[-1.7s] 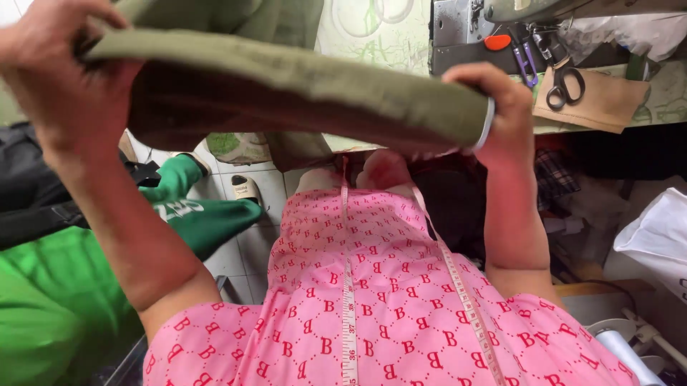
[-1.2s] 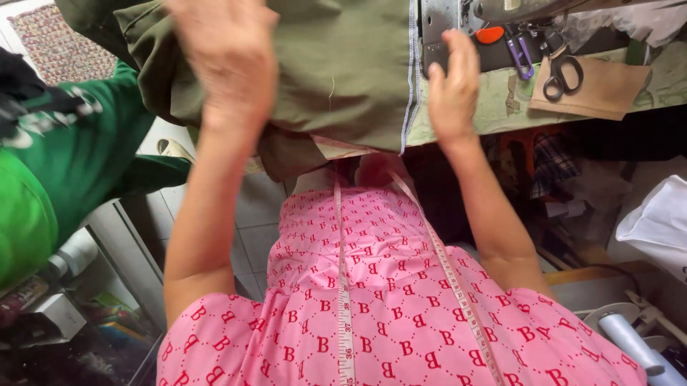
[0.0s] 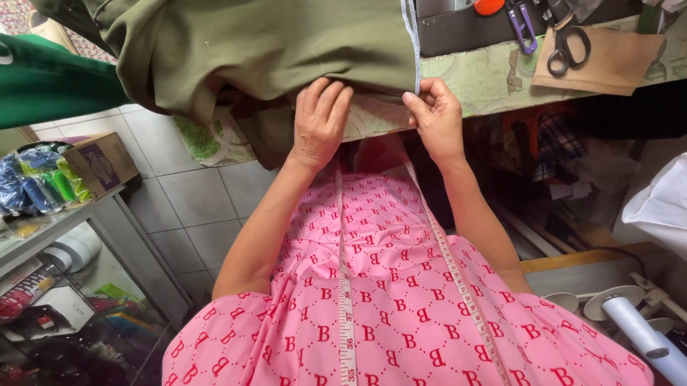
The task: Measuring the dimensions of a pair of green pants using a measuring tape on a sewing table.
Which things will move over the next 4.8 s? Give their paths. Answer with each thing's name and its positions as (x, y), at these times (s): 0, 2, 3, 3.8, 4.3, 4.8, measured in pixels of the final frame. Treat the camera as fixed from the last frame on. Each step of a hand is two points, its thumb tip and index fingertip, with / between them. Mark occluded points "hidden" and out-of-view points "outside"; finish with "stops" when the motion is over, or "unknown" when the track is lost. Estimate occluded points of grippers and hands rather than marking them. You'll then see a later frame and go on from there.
olive green pants: (258, 54) (256, 61) (262, 63) (260, 80) stops
pink measuring tape: (453, 268) (453, 268) (436, 279) (467, 253) (461, 247) (455, 245)
left hand: (346, 100)/(351, 91) (390, 125)/(383, 71) (385, 164)/(386, 162) (376, 123)/(380, 120) (378, 144)/(384, 129) (385, 153)/(393, 137)

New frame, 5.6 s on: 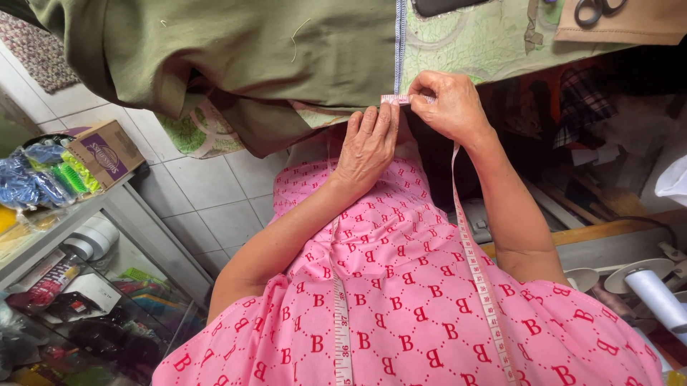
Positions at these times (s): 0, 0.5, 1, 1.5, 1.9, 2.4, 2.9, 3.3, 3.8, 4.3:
pink measuring tape: (465, 236) (470, 224) (462, 222) (463, 232) (459, 223) (462, 226) (464, 223) (487, 199) (479, 188) (479, 186)
orange tailor's chalk: hidden hidden hidden (389, 91) (385, 92) (414, 60) hidden hidden hidden hidden
left hand: (387, 127)/(394, 103) (387, 125)/(393, 100) (388, 126)/(394, 101) (391, 128)/(392, 102) (390, 130)/(392, 104) (389, 127)/(392, 101) (388, 114)/(394, 103) (362, 59)/(372, 51) (382, 72)/(390, 48) (384, 77)/(394, 48)

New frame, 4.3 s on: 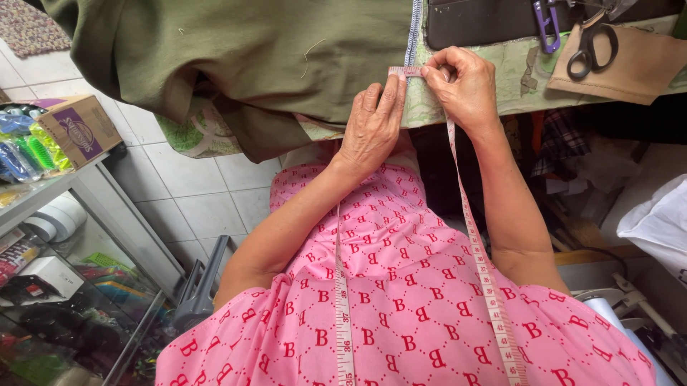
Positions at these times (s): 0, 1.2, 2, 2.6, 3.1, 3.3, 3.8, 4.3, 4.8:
pink measuring tape: (469, 220) (440, 226) (442, 227) (432, 220) (437, 225) (446, 228) (460, 226) (449, 224) (452, 223)
orange tailor's chalk: hidden (409, 59) (401, 63) (427, 43) (458, 91) (462, 86) hidden hidden hidden
left hand: (390, 102)/(402, 77) (396, 106)/(401, 78) (395, 108)/(401, 81) (398, 109)/(403, 79) (397, 90)/(398, 87) (390, 45)/(394, 19) (382, 81)/(376, 26) (380, 85)/(389, 74) (384, 85)/(400, 61)
right hand: (428, 69)/(430, 75) (402, 62)/(404, 59) (402, 63)/(395, 62) (421, 44)/(422, 38) (426, 89)/(435, 77) (444, 80)/(440, 78) (421, 59)/(419, 60) (427, 64)/(424, 66) (427, 62)/(425, 64)

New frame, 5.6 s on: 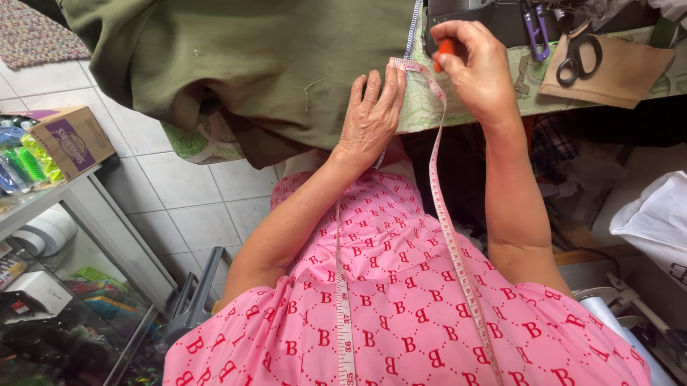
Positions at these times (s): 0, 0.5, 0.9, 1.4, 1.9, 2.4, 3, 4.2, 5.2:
pink measuring tape: (442, 214) (414, 223) (403, 223) (411, 218) (456, 212) (473, 202) (465, 188) (457, 190) (418, 200)
orange tailor's chalk: (443, 51) (397, 53) (392, 54) (419, 34) hidden hidden hidden (470, 46) (405, 12)
left hand: (390, 93)/(401, 68) (392, 93)/(401, 67) (391, 92)/(399, 69) (389, 93)/(400, 68) (393, 59)/(399, 63) (394, 61)/(391, 10) (391, 57)/(399, 46) (394, 61)/(409, 35) (396, 62)/(407, 36)
right hand: (444, 57)/(432, 38) (404, 53)/(404, 46) (401, 52)/(400, 50) (429, 30)/(429, 24) (428, 75)/(426, 73) (439, 38)/(437, 40) (432, 34)/(431, 39) (462, 50)/(454, 34) (406, 12)/(411, 11)

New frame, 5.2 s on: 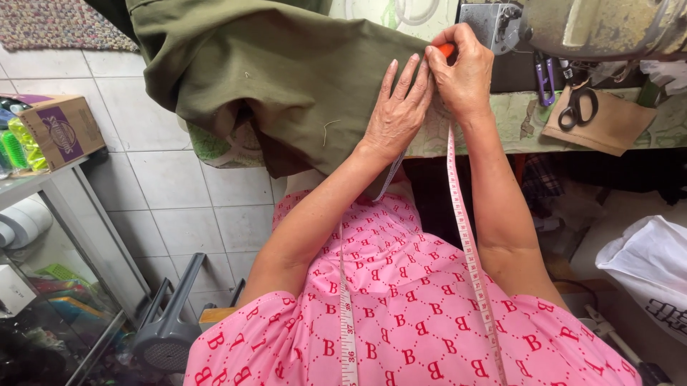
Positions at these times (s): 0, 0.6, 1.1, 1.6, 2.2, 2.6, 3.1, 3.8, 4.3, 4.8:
olive green pants: (279, 75) (279, 75) (279, 75) (282, 72) outside outside outside outside outside (210, 3)
pink measuring tape: (462, 220) (451, 222) (470, 240) (454, 334) stops
orange tailor's chalk: (442, 50) (450, 73) (456, 94) (484, 164) (518, 106) (527, 115) (516, 107) (524, 111) stops
left hand: (420, 92)/(433, 70) (421, 92)/(432, 73) (422, 94)/(434, 75) (348, 156)/(367, 136) (282, 12)/outside outside (249, 118)/(171, 96) (292, 126)/(283, 127) (240, 94)/(249, 107) (350, 177)/(352, 179)
right hand: (434, 49)/(438, 49) (428, 50)/(435, 49) (439, 90)/(444, 92) (473, 159)/(472, 152) (511, 106)/(516, 93) (522, 116)/(524, 109) (513, 116)/(525, 94) (375, 165)/(371, 130) (385, 177)/(386, 156) (392, 199)/(395, 179)

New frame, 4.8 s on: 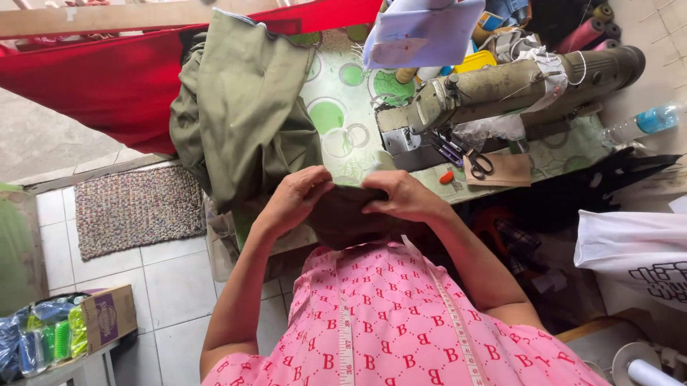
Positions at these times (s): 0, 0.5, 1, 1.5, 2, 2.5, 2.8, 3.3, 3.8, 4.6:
olive green pants: (258, 129) (270, 142) (265, 158) (264, 158) (263, 156) (258, 157) (262, 151) (266, 155) (273, 162) (281, 157)
left hand: (330, 186)/(331, 186) (256, 155)/(259, 163) (299, 180)/(301, 184) (305, 192)/(308, 193) (312, 198)/(324, 196) (319, 202)/(328, 190) (269, 183)/(280, 173) (284, 175)/(275, 170) (349, 175)/(352, 153) (342, 174)/(364, 154)
right hand: (363, 208)/(360, 194) (397, 143)/(400, 131) (400, 182)/(399, 171) (383, 192)/(389, 161) (374, 166)/(370, 155) (405, 186)/(402, 179) (421, 169)/(425, 160) (389, 163)/(391, 160) (353, 197)/(353, 177) (438, 204)/(435, 197)

